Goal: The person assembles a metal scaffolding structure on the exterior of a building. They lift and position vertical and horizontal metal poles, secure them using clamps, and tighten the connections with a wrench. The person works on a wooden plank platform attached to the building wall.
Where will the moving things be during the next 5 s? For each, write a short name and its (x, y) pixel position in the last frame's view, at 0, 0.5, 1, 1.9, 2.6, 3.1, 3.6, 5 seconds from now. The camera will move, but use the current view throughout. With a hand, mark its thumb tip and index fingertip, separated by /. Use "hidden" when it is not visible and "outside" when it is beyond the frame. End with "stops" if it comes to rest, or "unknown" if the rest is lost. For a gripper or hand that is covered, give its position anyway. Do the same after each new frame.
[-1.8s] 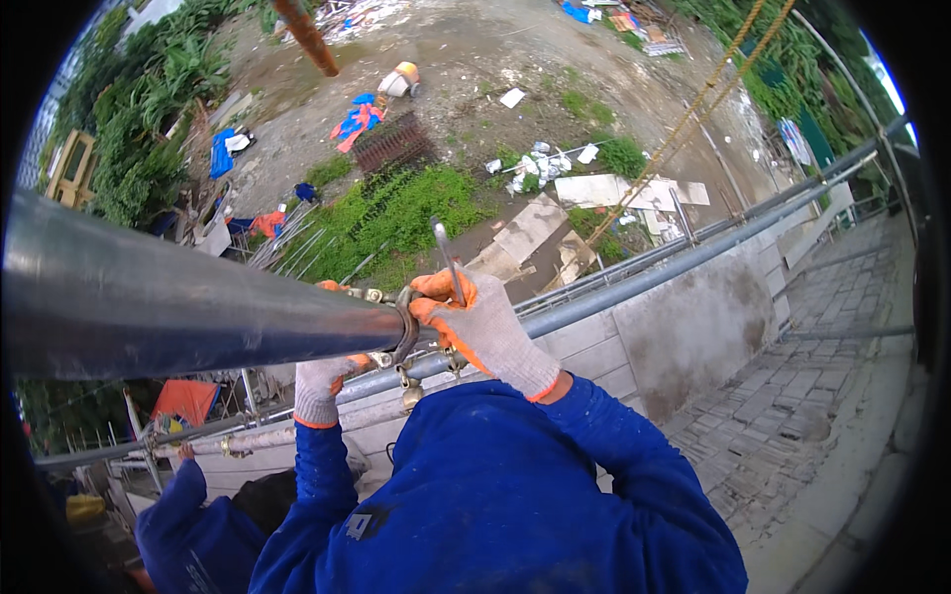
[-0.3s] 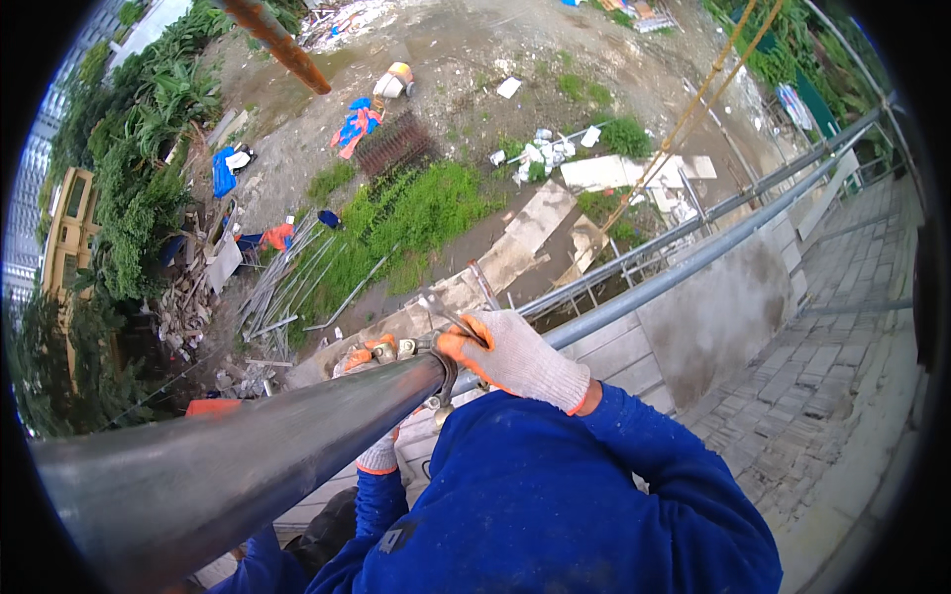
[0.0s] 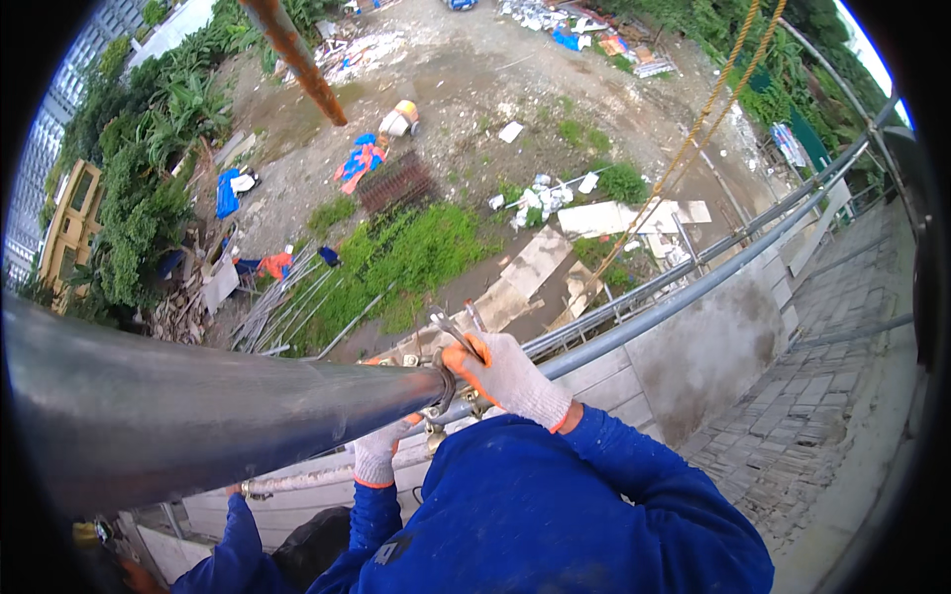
metal open-end wrench: (458, 337) (438, 333) (440, 334) (441, 333) (442, 333) (460, 344) (471, 344) (501, 345)
left hand: (416, 416)/(372, 362) (404, 401)/(338, 357) (408, 401)/(355, 358) (414, 408)/(352, 360) (413, 402)/(352, 356) (406, 403)/(373, 363) (418, 415)/(375, 360) (426, 413)/(378, 355)
right hand: (448, 354)/(458, 360) (440, 357)/(459, 359) (435, 350)/(455, 356) (436, 353)/(452, 353) (435, 349)/(447, 350) (470, 342)/(467, 357) (494, 340)/(487, 333) (501, 355)/(505, 351)

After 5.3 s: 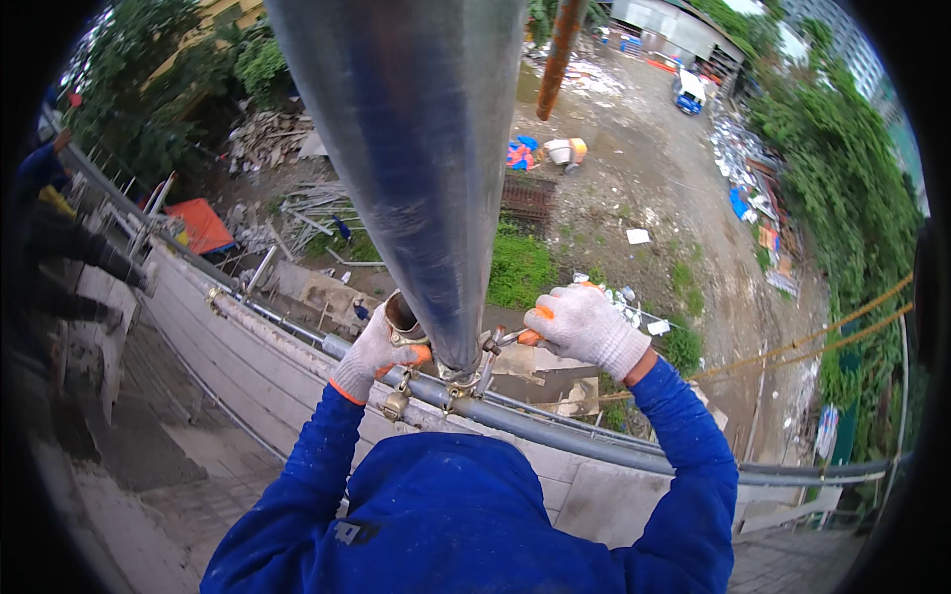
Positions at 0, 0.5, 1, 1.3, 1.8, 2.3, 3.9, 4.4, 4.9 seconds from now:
metal open-end wrench: (514, 337) (499, 334) (490, 337) (496, 334) (473, 365) (490, 370) (500, 334) (503, 339) (485, 338)
left hand: (427, 361)/(428, 291) (432, 337)/(397, 295) (424, 333)/(396, 301) (423, 321)/(401, 290) (383, 316)/(384, 294) (438, 324)/(433, 296) (421, 327)/(426, 304) (428, 321)/(433, 301) (425, 326)/(413, 294)
right hand: (528, 340)/(544, 326) (519, 327)/(527, 309) (506, 329)/(514, 310) (509, 332)/(518, 310) (466, 367)/(466, 364) (483, 378)/(478, 383) (525, 321)/(533, 310) (511, 331)/(532, 305) (481, 344)/(491, 333)

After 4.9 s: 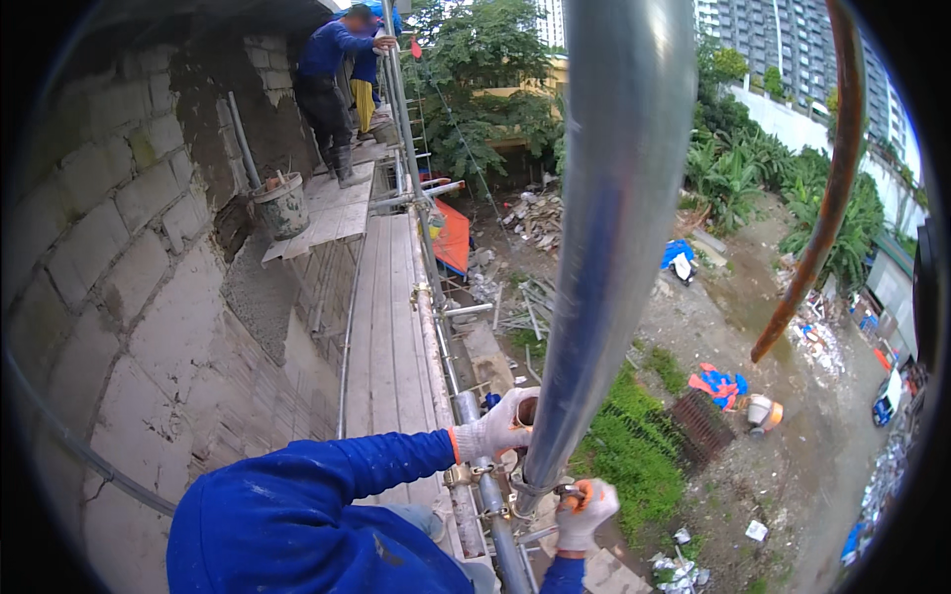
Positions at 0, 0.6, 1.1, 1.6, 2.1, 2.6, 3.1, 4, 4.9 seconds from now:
metal open-end wrench: (572, 492) (574, 510) (557, 520) (539, 542) (525, 532) (529, 545) (564, 541) (582, 489) (575, 499)
left hand: (546, 439)/(561, 414) (562, 442)/(567, 426) (560, 446)/(567, 420) (551, 452)/(564, 426) (550, 450)/(565, 421) (552, 459)/(564, 432) (551, 442)/(570, 423) (538, 409)/(555, 405) (524, 430)/(540, 404)
right hand: (566, 491)/(579, 494) (567, 501)/(564, 508) (575, 520)/(570, 510) (568, 544)/(530, 546) (560, 531)/(512, 532) (540, 550)/(506, 545) (553, 546)/(554, 564) (585, 501)/(610, 496) (570, 509)/(590, 504)

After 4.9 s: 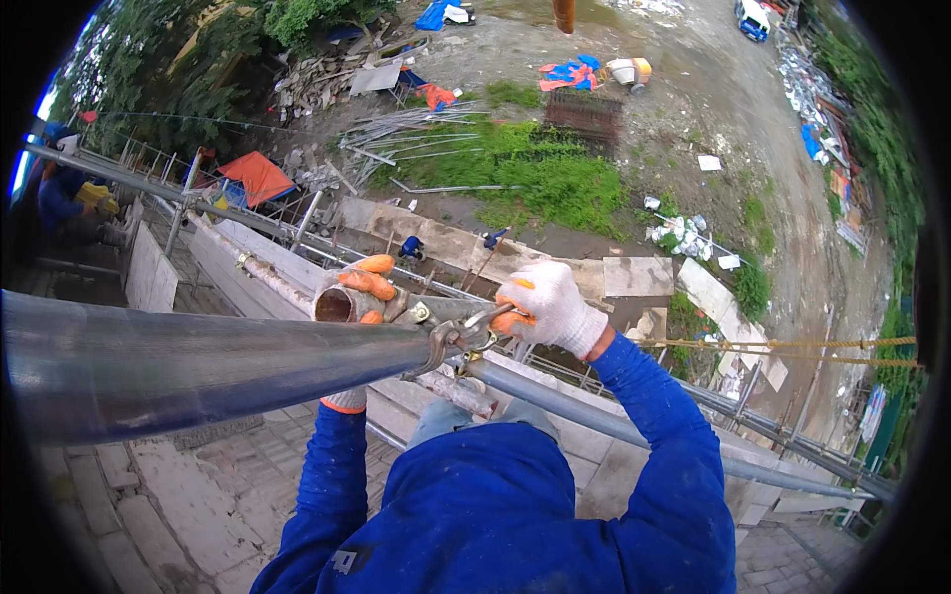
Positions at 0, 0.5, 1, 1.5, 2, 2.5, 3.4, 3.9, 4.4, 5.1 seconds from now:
metal open-end wrench: (489, 315) (470, 324) (457, 336) (466, 306) (450, 533) (443, 548) outside outside outside hidden
left hand: (366, 317)/(358, 274) (370, 316)/(361, 281) (367, 324)/(354, 288) (348, 299)/(350, 253) (355, 438)/(327, 390) (515, 493)/(546, 479) (694, 559)/(703, 554) unknown
right hand: (495, 328)/(508, 306) (477, 339)/(492, 308) (461, 321)/(480, 306) (460, 315)/(488, 308) (439, 532)/(436, 534) (418, 549)/(420, 542) outside outside outside unknown

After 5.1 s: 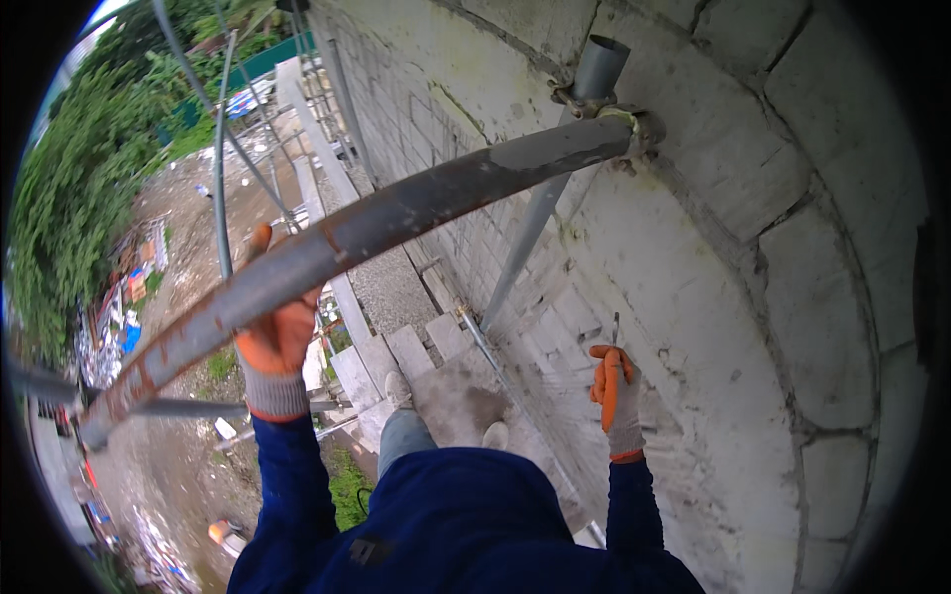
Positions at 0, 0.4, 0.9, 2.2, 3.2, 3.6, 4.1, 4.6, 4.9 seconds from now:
metal open-end wrench: (615, 336) (562, 375) hidden hidden (508, 164) (551, 113) (558, 120) (550, 137) (554, 128)
left hand: (248, 275)/(278, 232) (436, 130)/(530, 90) (568, 60)/(583, 63) (479, 202)/(496, 206) (612, 129)/(651, 97) (595, 138)/(643, 126) (590, 149)/(635, 134) (557, 100)/(632, 136) (558, 84)/(632, 138)
right hand: (620, 353)/(592, 355) (557, 392)/(538, 384) (557, 426)/(539, 421) (447, 324)/(451, 326) (484, 153)/(502, 162) (534, 110)/(528, 120) (541, 119)/(531, 125) (538, 132)/(535, 135) (546, 115)/(537, 121)

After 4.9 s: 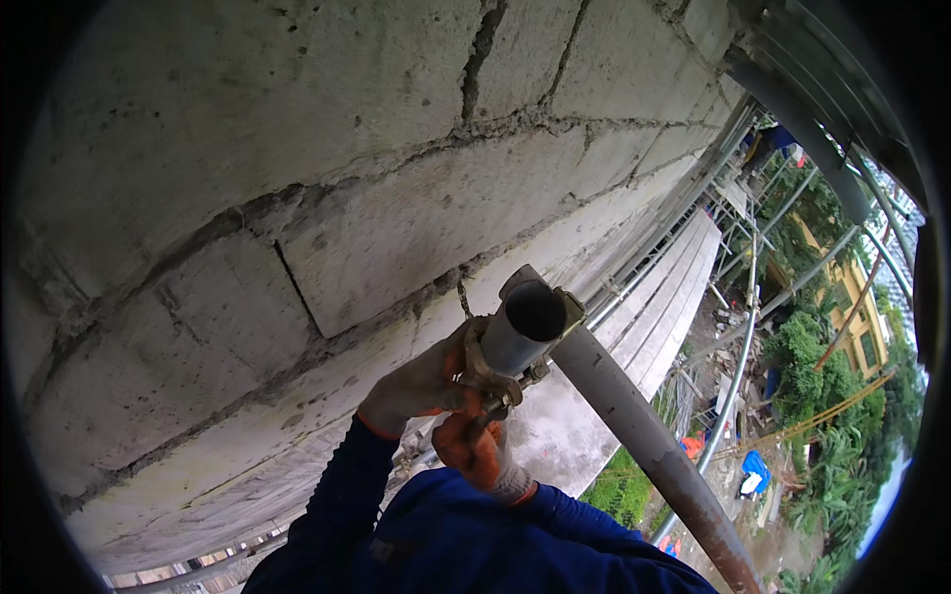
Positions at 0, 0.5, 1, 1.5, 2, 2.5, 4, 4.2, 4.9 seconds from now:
metal open-end wrench: (487, 416) (499, 420) (492, 420) (516, 419) (539, 419) (530, 423) (484, 419) (481, 413) (474, 397)
left hand: (483, 414)/(503, 323) (486, 412)/(506, 326) (487, 410)/(502, 324) (490, 410)/(515, 328) (496, 406)/(520, 328) (483, 380)/(516, 322) (488, 411)/(488, 355) (516, 391)/(514, 334) (523, 390)/(519, 327)
right hand: (488, 426)/(435, 431) (493, 433)/(455, 433) (488, 426)/(445, 417) (509, 426)/(472, 448) (523, 426)/(483, 427) (523, 468)/(524, 476) (508, 474)/(510, 461) (523, 455)/(531, 437) (476, 423)/(477, 422)

